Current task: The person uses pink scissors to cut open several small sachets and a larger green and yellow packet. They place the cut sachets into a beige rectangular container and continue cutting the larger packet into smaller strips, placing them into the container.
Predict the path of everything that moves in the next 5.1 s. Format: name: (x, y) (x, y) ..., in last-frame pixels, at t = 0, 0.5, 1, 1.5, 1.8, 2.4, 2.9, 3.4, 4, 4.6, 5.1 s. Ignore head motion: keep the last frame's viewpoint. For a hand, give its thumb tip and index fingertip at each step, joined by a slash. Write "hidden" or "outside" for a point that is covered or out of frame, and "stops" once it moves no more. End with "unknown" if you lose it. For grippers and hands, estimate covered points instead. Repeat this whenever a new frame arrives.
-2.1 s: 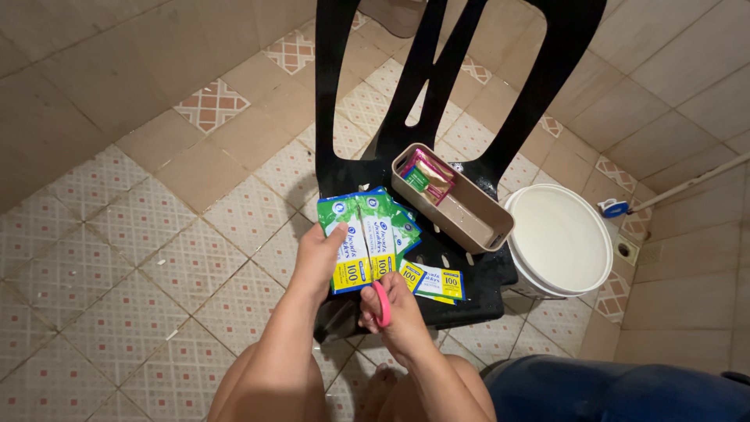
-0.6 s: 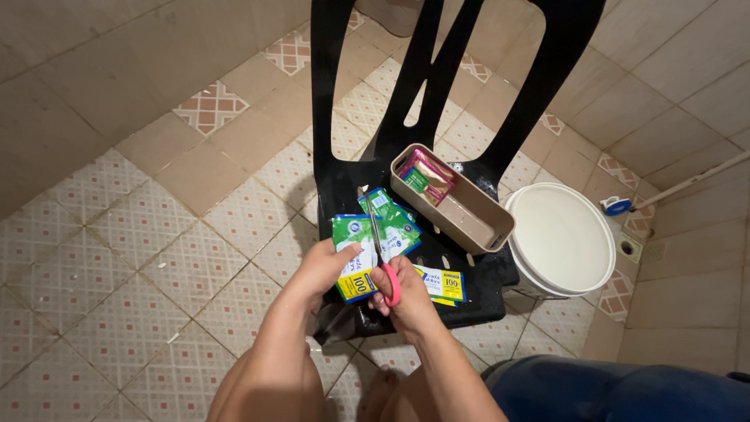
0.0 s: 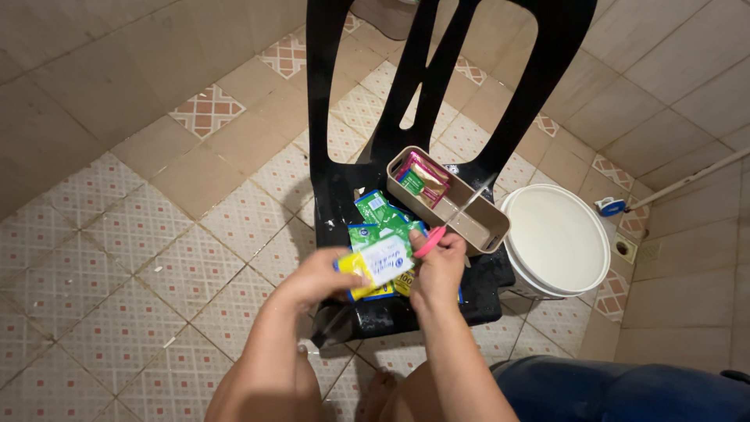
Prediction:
pink-handled scissors: (443, 230) (408, 254) (374, 284) (383, 275) (380, 282) (376, 283) (375, 288) (382, 285) (386, 282) (388, 280) (373, 291)
green, white and yellow shampoo sachet: (381, 260) (356, 230) (328, 208) (344, 228) (336, 231) (333, 234) (330, 235) (343, 243) (346, 250) (351, 255) (336, 220)
left hand: (365, 275)/(366, 264) (342, 237)/(340, 231) (319, 223)/(319, 218) (338, 233)/(345, 230) (352, 237)/(350, 230) (349, 240)/(346, 232) (339, 236)/(335, 229) (336, 237)/(337, 238) (332, 247)/(331, 238) (337, 253)/(338, 246) (329, 233)/(329, 225)
right hand: (415, 236)/(439, 238) (392, 258)/(409, 260) (374, 296)/(376, 289) (386, 283)/(384, 285) (378, 289)/(381, 289) (372, 289)/(377, 293) (370, 291)/(386, 297) (376, 288)/(390, 296) (382, 286)/(393, 296) (384, 282)/(392, 292) (373, 299)/(377, 299)

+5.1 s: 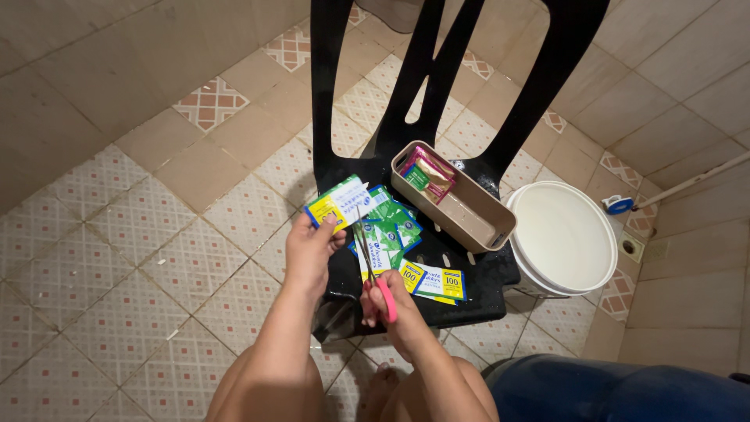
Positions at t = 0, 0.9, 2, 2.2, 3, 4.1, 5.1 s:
pink-handled scissors: (374, 279) (375, 281) (388, 272) (402, 271) (404, 226) (402, 228) (429, 158)
green, white and yellow shampoo sachet: (340, 205) (355, 220) (371, 230) (377, 226) (401, 215) (412, 213) (426, 231)
green and white cut sachet piece: (390, 234) (390, 234) (390, 234) (390, 234) hidden hidden (420, 177)
left hand: (332, 218)/(332, 211) (348, 222)/(351, 223) (359, 233)/(354, 236) (358, 229)/(347, 228) (375, 239)/(356, 204) (385, 228)/(385, 216) (376, 262)/(374, 224)
right hand: (373, 287)/(376, 288) (371, 286)/(386, 291) (381, 276)/(394, 283) (393, 275)/(412, 278) (399, 241)/(416, 232) (397, 244)/(417, 231) (430, 175)/(445, 172)

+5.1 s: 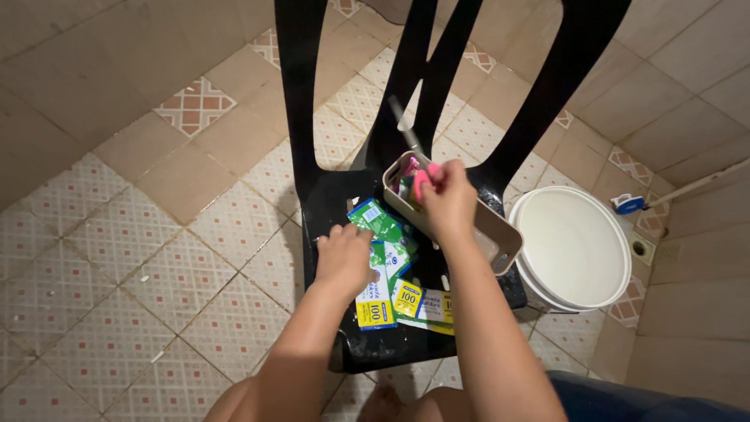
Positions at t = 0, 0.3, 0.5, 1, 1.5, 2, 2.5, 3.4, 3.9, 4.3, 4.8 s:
pink-handled scissors: (422, 164) (430, 214) (439, 198) (398, 234) (422, 170) (434, 171) (369, 292) (354, 282) (351, 283) (355, 285) (359, 283)
green, white and yellow shampoo sachet: (408, 298) (408, 298) (408, 298) (384, 258) (406, 194) (391, 201) stops
green, white and yellow shampoo sachet: (374, 288) (365, 264) (360, 260) (360, 261) (361, 243) (361, 246) (319, 200) (331, 216) (333, 216) (338, 222) (350, 230)
left hand: (374, 281)/(369, 240) (358, 239)/(350, 227) (345, 237)/(339, 225) (338, 235)/(336, 219) (341, 224)/(335, 210) (342, 223)/(335, 207) (311, 199)/(308, 189) (321, 207)/(318, 204) (321, 207)/(319, 203) (331, 216)/(324, 211) (337, 226)/(329, 221)
right hand: (424, 182)/(440, 178) (421, 226)/(441, 219) (428, 213)/(444, 203) (400, 250)/(413, 234) (426, 183)/(437, 170) (431, 180)/(449, 175) (358, 301)/(367, 295) (343, 284)/(360, 286) (340, 287)/(357, 291) (342, 290)/(362, 291) (346, 287)/(364, 288)

